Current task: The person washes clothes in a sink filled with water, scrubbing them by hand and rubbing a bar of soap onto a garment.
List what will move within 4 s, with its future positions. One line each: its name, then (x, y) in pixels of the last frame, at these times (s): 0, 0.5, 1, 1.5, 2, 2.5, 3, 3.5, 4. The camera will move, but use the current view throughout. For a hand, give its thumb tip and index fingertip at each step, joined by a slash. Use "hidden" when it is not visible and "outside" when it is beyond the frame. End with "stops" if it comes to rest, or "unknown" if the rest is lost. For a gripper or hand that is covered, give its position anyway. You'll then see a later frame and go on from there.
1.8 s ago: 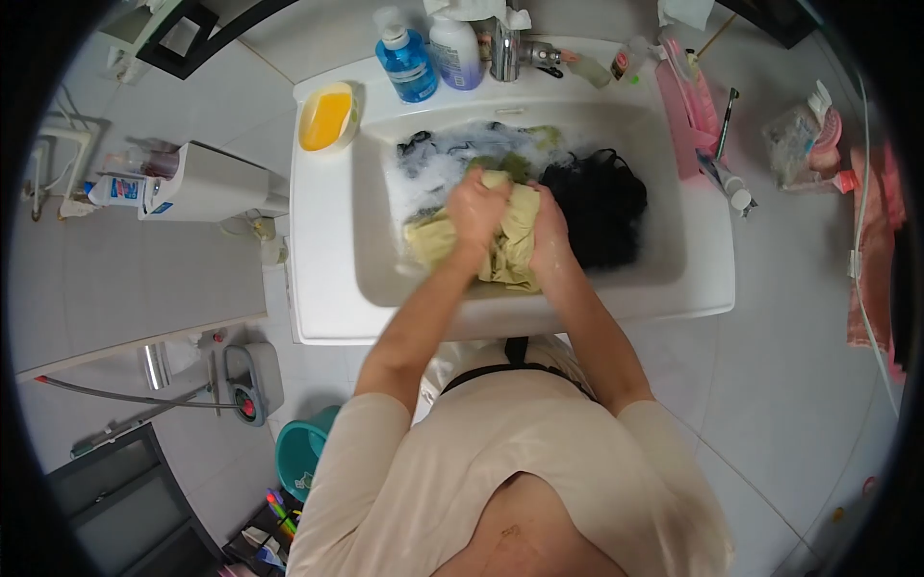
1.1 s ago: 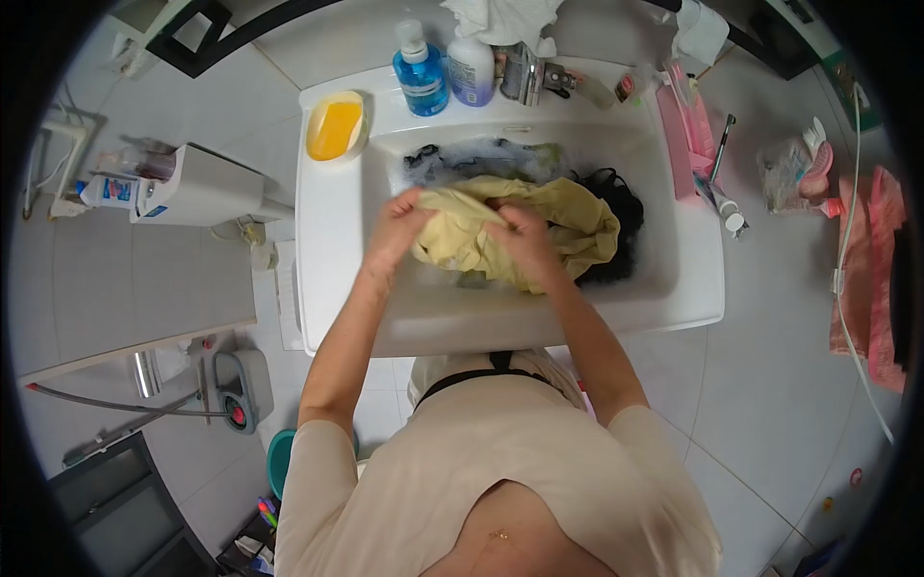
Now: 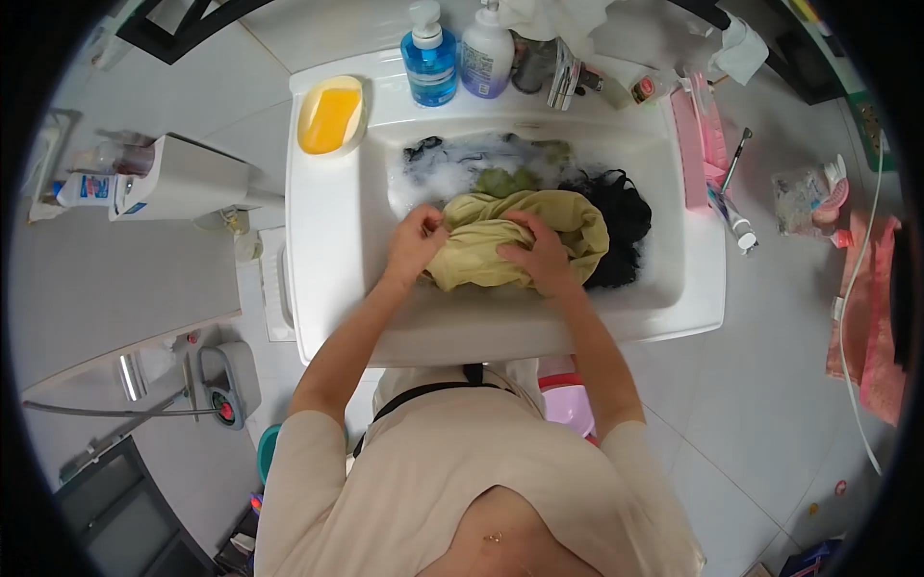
yellow bar of soap: (329, 118) (329, 118) (340, 98) (487, 203) (474, 194) (481, 210) (347, 111) (324, 114) (324, 114)
left hand: (447, 227)/(439, 224) (361, 139)/(358, 130) (352, 97)/(325, 88) (510, 216)/(478, 193) (507, 213)/(476, 195) (503, 217)/(474, 195) (370, 125)/(332, 114) (468, 231)/(464, 200) (495, 213)/(484, 217)
right hand: (504, 244)/(508, 222) (513, 223)/(496, 211) (516, 229)/(511, 213) (513, 222)/(493, 211) (516, 227)/(495, 216) (500, 220)/(482, 208) (525, 221)/(504, 215) (529, 209)/(515, 205) (519, 227)/(501, 224)

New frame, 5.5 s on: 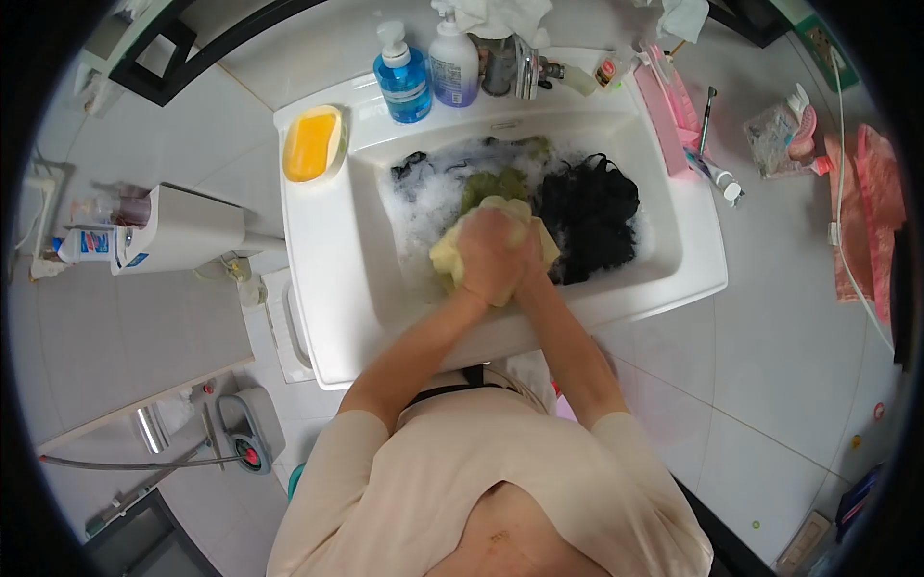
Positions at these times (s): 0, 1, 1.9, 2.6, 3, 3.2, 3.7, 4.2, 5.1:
pale yellow garment: (494, 248) (514, 242) (511, 226) (495, 256) (495, 247) (518, 255) (517, 237) (524, 233) (527, 233)
left hand: (516, 231)/(508, 234) (527, 204)/(522, 213) (476, 240)/(469, 217) (519, 228)/(507, 232) (445, 202)/(447, 213) (511, 202)/(505, 204) (489, 230)/(479, 216) (543, 227)/(528, 225) (493, 242)/(460, 192)
right hand: (513, 218)/(500, 208) (534, 205)/(523, 209) (545, 196)/(534, 183) (516, 208)/(507, 212) (526, 208)/(518, 203) (516, 229)/(515, 194) (550, 203)/(547, 187) (526, 200)/(513, 202) (535, 203)/(526, 177)

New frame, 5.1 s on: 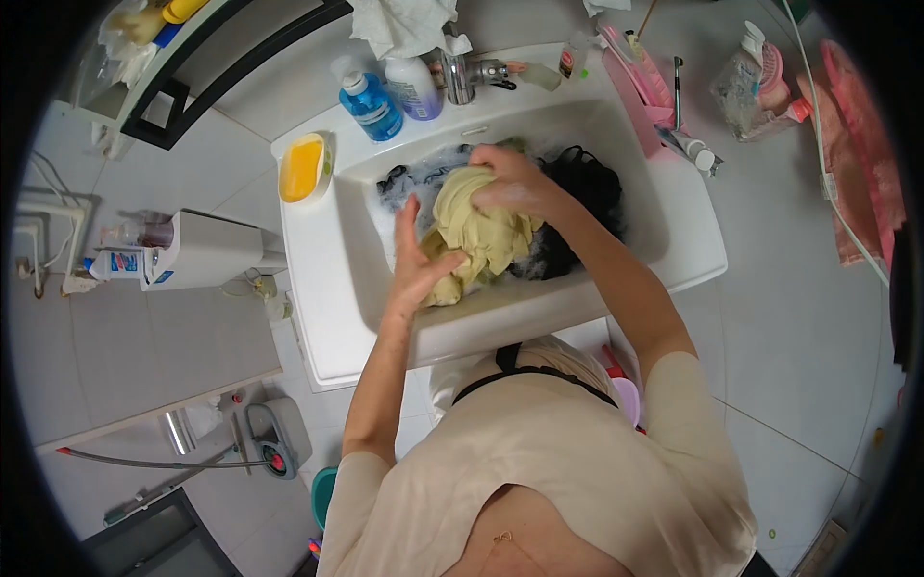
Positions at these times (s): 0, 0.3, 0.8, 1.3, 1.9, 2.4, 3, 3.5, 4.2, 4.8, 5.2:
pale yellow garment: (476, 228) (445, 228) (457, 261) (445, 253) (463, 231) (473, 223) (440, 241) (420, 224) (417, 226) (411, 228) (415, 220)
yellow bar of soap: (302, 169) (302, 169) (302, 169) (302, 169) (302, 169) (302, 169) (302, 169) (297, 162) (344, 166) (316, 163) (304, 153)
left hand: (450, 240)/(415, 198) (428, 218)/(421, 186) (508, 247)/(494, 229) (423, 206)/(414, 207) (432, 248)/(415, 200) (485, 241)/(452, 196) (395, 219)/(408, 190) (303, 177)/(296, 172) (364, 175)/(329, 143) (336, 160)/(300, 145) (317, 154)/(298, 138)
right hand: (479, 199)/(470, 176) (462, 242)/(450, 193) (459, 218)/(462, 213) (450, 213)/(443, 217) (478, 189)/(471, 179) (479, 174)/(479, 166) (442, 212)/(434, 199) (425, 167)/(413, 171) (399, 157)/(376, 159) (391, 179)/(375, 181) (414, 169)/(408, 166)

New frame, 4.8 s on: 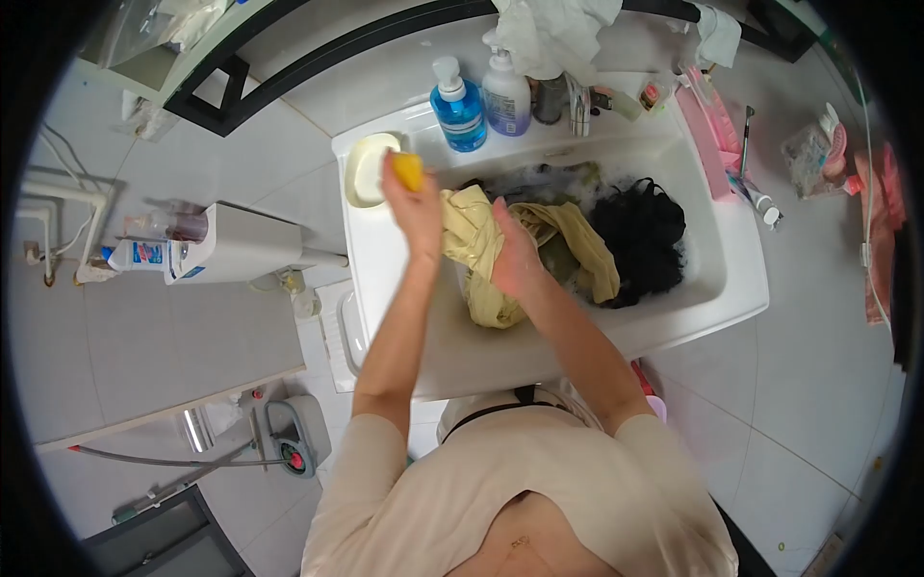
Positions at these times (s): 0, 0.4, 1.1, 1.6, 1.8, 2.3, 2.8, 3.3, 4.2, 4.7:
pale yellow garment: (508, 254) (514, 246) (545, 266) (571, 270) (578, 252) (558, 263) (558, 267) (560, 263) (555, 258) (561, 264)
yellow bar of soap: (407, 172) (383, 156) (389, 167) stops
left hand: (430, 171)/(389, 149) (399, 159)/(376, 139) (569, 258)/(557, 265) (580, 236)/(575, 225) (569, 271)/(566, 247) (575, 249)/(568, 249) (619, 277)/(614, 275) (566, 238)/(554, 238) (561, 271)/(557, 248) (569, 238)/(550, 222)
right hand: (493, 201)/(469, 199) (520, 193)/(507, 188) (555, 227)/(545, 238) (587, 231)/(580, 223) (626, 199)/(621, 193) (567, 228)/(551, 231) (580, 239)/(565, 241) (574, 241)/(556, 245) (602, 208)/(596, 209) (567, 242)/(548, 243)

